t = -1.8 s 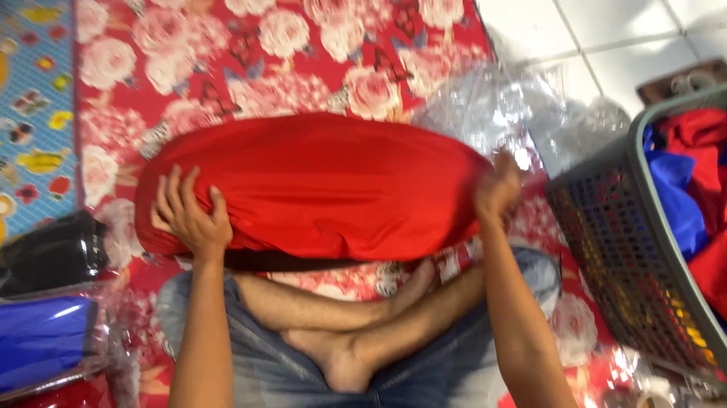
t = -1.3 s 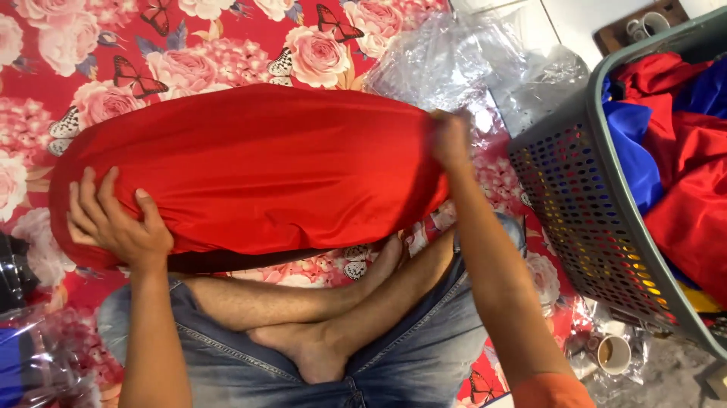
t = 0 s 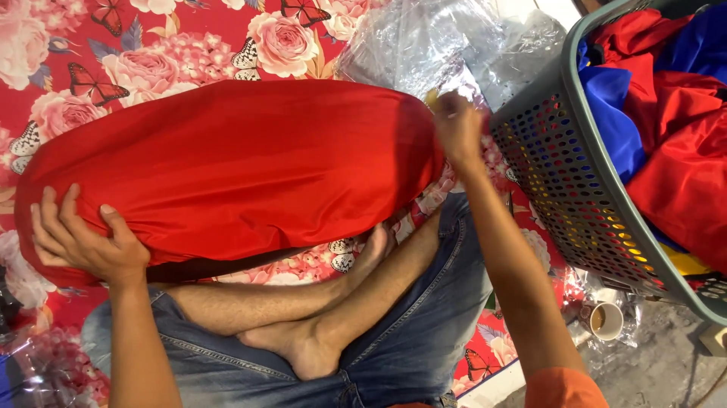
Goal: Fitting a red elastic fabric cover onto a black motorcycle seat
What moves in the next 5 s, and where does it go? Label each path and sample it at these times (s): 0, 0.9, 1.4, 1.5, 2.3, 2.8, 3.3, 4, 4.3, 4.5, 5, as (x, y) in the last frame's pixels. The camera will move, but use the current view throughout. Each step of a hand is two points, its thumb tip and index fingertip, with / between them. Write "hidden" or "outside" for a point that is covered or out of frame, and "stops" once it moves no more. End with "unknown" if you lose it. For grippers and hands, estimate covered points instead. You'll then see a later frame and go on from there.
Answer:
small yellow sponge: (433, 100) (451, 153) (436, 146) (448, 153) (450, 162) (416, 155) (347, 198) (399, 176) (455, 132) (369, 158) (321, 97)
left hand: (102, 203)/(80, 184) (106, 206)/(81, 187) (108, 202)/(85, 182) (109, 204)/(85, 184) (106, 197)/(76, 177) (108, 198)/(85, 183) (108, 183)/(83, 167) (104, 182)/(75, 163) (105, 190)/(74, 172) (108, 190)/(74, 173) (96, 197)/(66, 178)
right hand: (443, 113)/(441, 102) (459, 136)/(467, 147) (439, 160)/(435, 154) (449, 148)/(452, 155) (451, 158)/(458, 153) (428, 168)/(435, 164) (358, 197)/(359, 193) (404, 178)/(408, 171) (448, 145)/(453, 142) (389, 164)/(384, 157) (344, 118)/(325, 104)

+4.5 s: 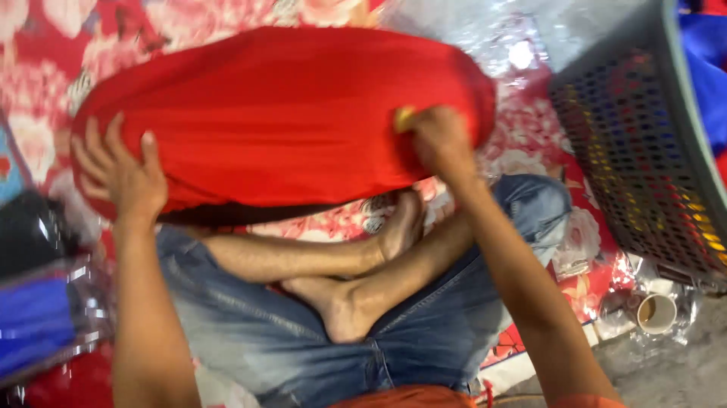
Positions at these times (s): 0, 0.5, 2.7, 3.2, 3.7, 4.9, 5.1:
red elastic fabric seat cover: (284, 119) (284, 119) (284, 119) (284, 119) (284, 119) (270, 142) (259, 142)
small yellow sponge: (404, 118) (358, 47) (363, 169) (312, 306) (376, 287) (267, 69) (277, 69)
right hand: (425, 126)/(420, 117) (381, 71)/(362, 54) (359, 184)/(371, 163) (359, 342)/(360, 325) (381, 311)/(388, 285) (279, 91)/(275, 67) (290, 88)/(286, 71)

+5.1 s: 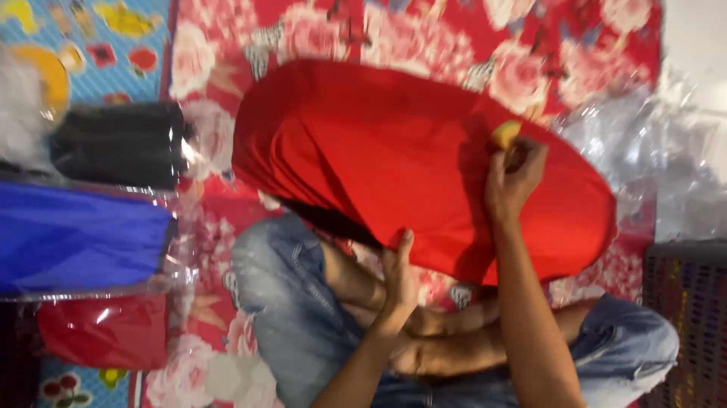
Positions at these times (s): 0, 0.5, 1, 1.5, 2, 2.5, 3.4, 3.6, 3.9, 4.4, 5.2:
red elastic fabric seat cover: (418, 170) (408, 167) (420, 165) (405, 153) (440, 147) (436, 181) (437, 169) (436, 178) (419, 158) (425, 166) (431, 163)
small yellow sponge: (505, 135) (502, 137) (512, 126) (446, 156) (407, 183) (405, 212) (367, 227) (489, 284) (373, 219) (327, 207) (256, 190)
left hand: (408, 225)/(398, 225) (358, 241)/(368, 235) (382, 249)/(369, 246) (362, 235)/(363, 233) (393, 247)/(407, 251) (377, 282)/(397, 271) (368, 275)/(381, 259) (377, 272)/(394, 263) (402, 265)/(406, 256) (433, 265)/(424, 270) (433, 267)/(424, 259)
right hand: (502, 154)/(515, 142) (497, 154)/(507, 145) (510, 142)/(521, 133) (462, 165)/(465, 158) (416, 191)/(418, 175) (415, 218)/(406, 205) (392, 233)/(379, 219) (509, 288)/(499, 284) (402, 231)/(391, 224) (343, 237)/(347, 244) (277, 198)/(266, 191)

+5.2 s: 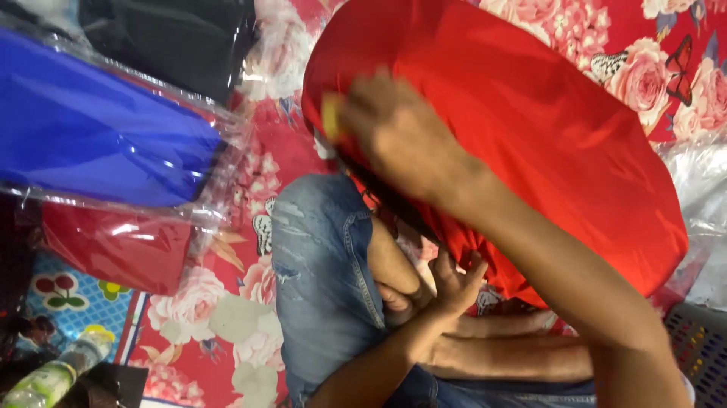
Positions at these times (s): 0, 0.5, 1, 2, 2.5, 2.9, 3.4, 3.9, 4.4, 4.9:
red elastic fabric seat cover: (505, 142) (512, 134) (486, 159) (523, 218) (522, 215) (521, 205) (501, 191) (487, 179) (492, 170) (498, 157)
small yellow sponge: (332, 116) outside outside (591, 273) (602, 294) (607, 294) (605, 288) (593, 298) (557, 65) (401, 19)
black motorcycle seat: (392, 202) (392, 202) (392, 202) (412, 225) (422, 236) (417, 224) (396, 209) (372, 200) (381, 199) (385, 189)
left hand: (476, 254)/(470, 243) (471, 252)/(467, 240) (461, 251)/(443, 231) (370, 214)/(367, 202) (390, 134)/(361, 163) (369, 149)/(359, 164) (355, 146)/(340, 156) (331, 22)/(302, 21) (335, 41)/(315, 33) (333, 33)/(313, 34)
right hand: (354, 133)/(342, 120) (342, 11)/(333, 8) outside (583, 261)/(590, 268) (611, 276)/(612, 296) (623, 277)/(619, 294) (602, 268)/(622, 284) (592, 277)/(594, 290) (548, 79)/(554, 59) (403, 20)/(405, 19)

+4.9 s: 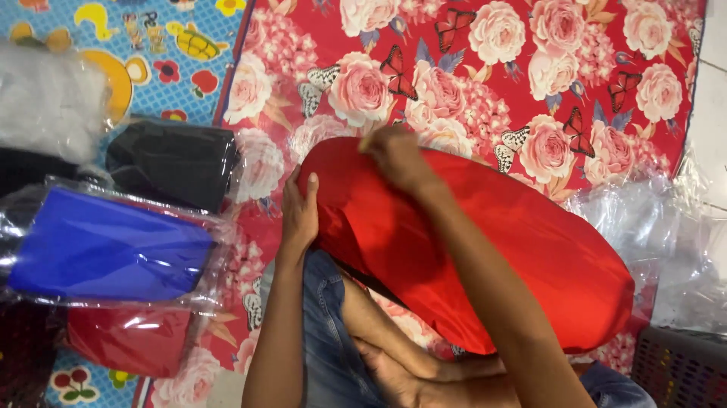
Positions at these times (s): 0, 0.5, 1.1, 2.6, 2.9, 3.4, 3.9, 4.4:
red elastic fabric seat cover: (460, 244) (451, 229) (440, 238) (513, 270) (529, 275) (564, 302) (497, 273) (455, 248)
small yellow sponge: (366, 144) (330, 130) hidden (504, 281) (443, 345) (435, 344) (435, 334) (434, 323)
black motorcycle seat: (369, 281) (370, 277) (366, 281) (335, 262) stops
left hand: (312, 169)/(299, 162) (307, 166)/(295, 162) (301, 165)/(290, 160) (291, 196)/(281, 188) (371, 285)/(368, 279) (439, 298)/(434, 300) (440, 308)/(429, 301) (429, 313)/(435, 307)
right hand: (367, 145)/(369, 143) (348, 134)/(342, 132) (406, 135)/(409, 135) (510, 295)/(520, 292) (456, 361)/(458, 345) (443, 361)/(440, 343) (523, 336)/(504, 335) (559, 314)/(550, 294)

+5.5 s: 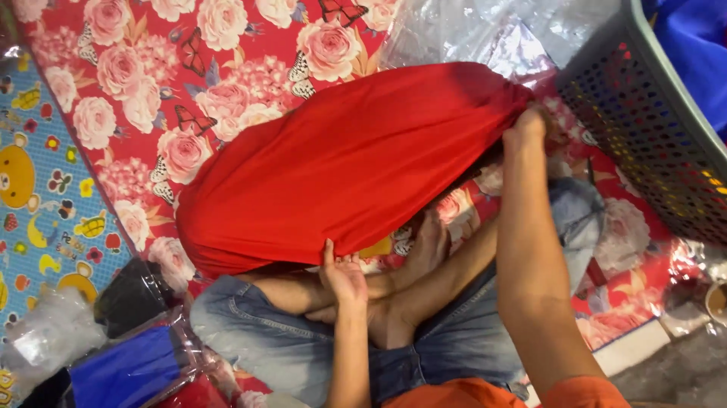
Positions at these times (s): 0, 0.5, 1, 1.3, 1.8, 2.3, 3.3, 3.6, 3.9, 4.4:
red elastic fabric seat cover: (346, 170) (358, 153) (300, 170) (280, 164) (297, 157) (232, 204) (353, 140) (341, 140) (396, 134) (299, 130)
left hand: (330, 235)/(329, 238) (334, 234)/(328, 230) (191, 278)/(195, 262) (182, 277)/(186, 254) (150, 240)/(162, 225) outside (69, 265)/(57, 264) (122, 275)/(75, 241) (155, 290)/(154, 227) (95, 262)/(39, 202)
right hand: (550, 99)/(549, 95) (514, 42)/(514, 39) (442, 100)/(424, 85) (406, 89)/(406, 74) (455, 58)/(439, 50) unknown

